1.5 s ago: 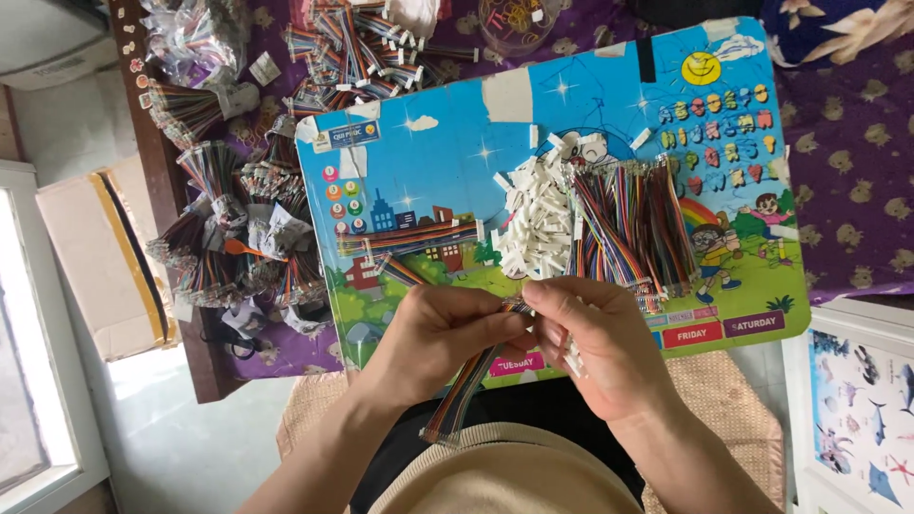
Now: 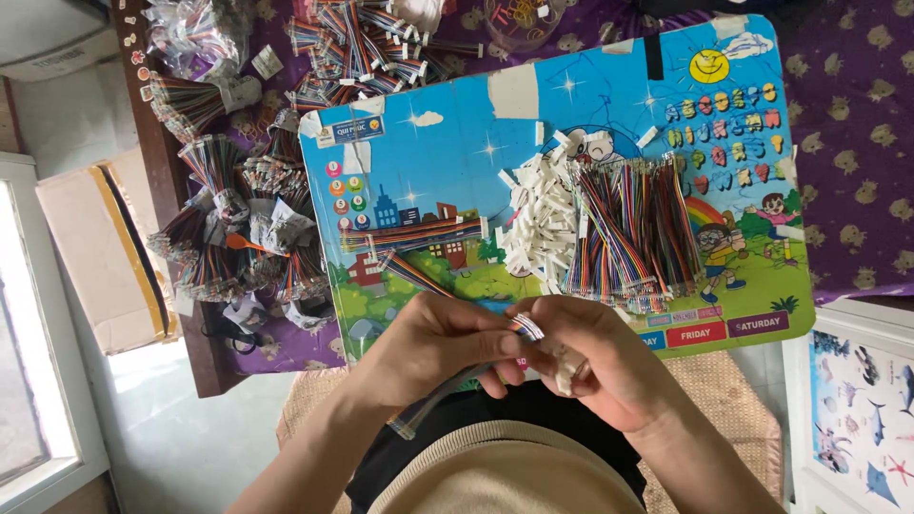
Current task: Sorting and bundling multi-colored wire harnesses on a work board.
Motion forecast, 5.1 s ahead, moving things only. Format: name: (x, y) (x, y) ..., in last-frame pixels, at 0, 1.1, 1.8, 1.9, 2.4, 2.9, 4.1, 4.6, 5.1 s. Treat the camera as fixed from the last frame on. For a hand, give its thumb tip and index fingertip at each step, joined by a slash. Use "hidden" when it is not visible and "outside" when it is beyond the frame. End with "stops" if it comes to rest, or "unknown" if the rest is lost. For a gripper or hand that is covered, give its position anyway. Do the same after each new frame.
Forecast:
multi-colored ribbon wire harness: (454, 380) (435, 372) (436, 371) (434, 372) (431, 372) (434, 380) (458, 353) (418, 249) (412, 254)
multi-colored ribbon wire harness: hidden hidden hidden hidden hidden hidden hidden (623, 248) (572, 243)
handful of white plastic connectors: (567, 371) (595, 374) (598, 379) (601, 378) (593, 367) (579, 363) (595, 363) (605, 377) (617, 392)
single white plastic connector: (530, 327) (533, 353) (532, 353) (532, 349) (532, 348) (524, 338) hidden (468, 227) (468, 231)
left hand: (519, 346)/(528, 357) (510, 370)/(504, 388) (514, 368)/(500, 387) (515, 368)/(503, 385) (518, 361)/(505, 381) (511, 349)/(505, 375) (489, 320)/(480, 337) (500, 283)/(504, 261) (573, 318)/(561, 326)
right hand: (535, 318)/(513, 320) (548, 355)/(533, 341) (542, 353)/(529, 342) (541, 350)/(531, 342) (533, 350)/(529, 344) (524, 344)/(519, 342) (550, 330)/(542, 321) (626, 284)/(642, 282) (590, 331)/(581, 367)

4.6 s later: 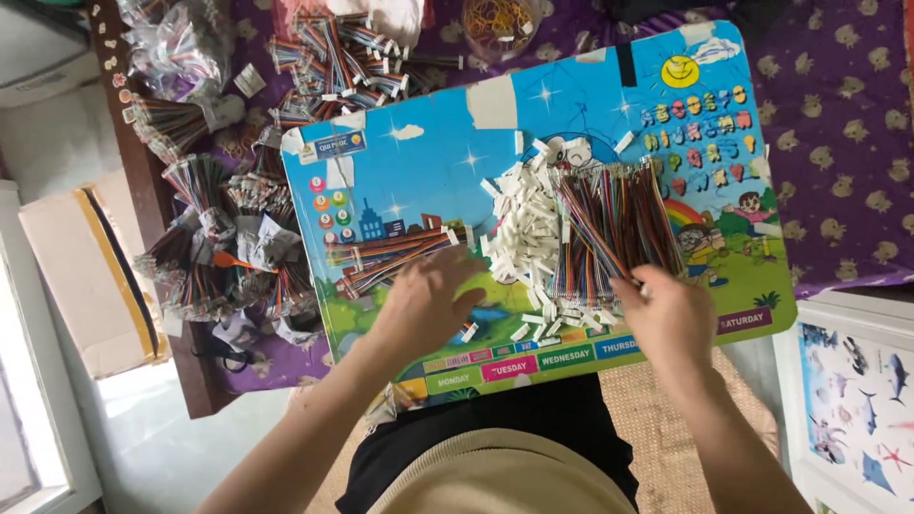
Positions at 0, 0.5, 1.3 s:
multi-colored ribbon wire harness: (606, 250) (550, 248) (501, 297)
handful of white plastic connectors: (589, 378) (600, 393) (594, 436)
left hand: (484, 289)/(488, 267) (553, 321)/(543, 330) (486, 226)/(514, 229)
right hand: (610, 286)/(625, 282) (572, 333)/(565, 370) (532, 384)/(543, 415)

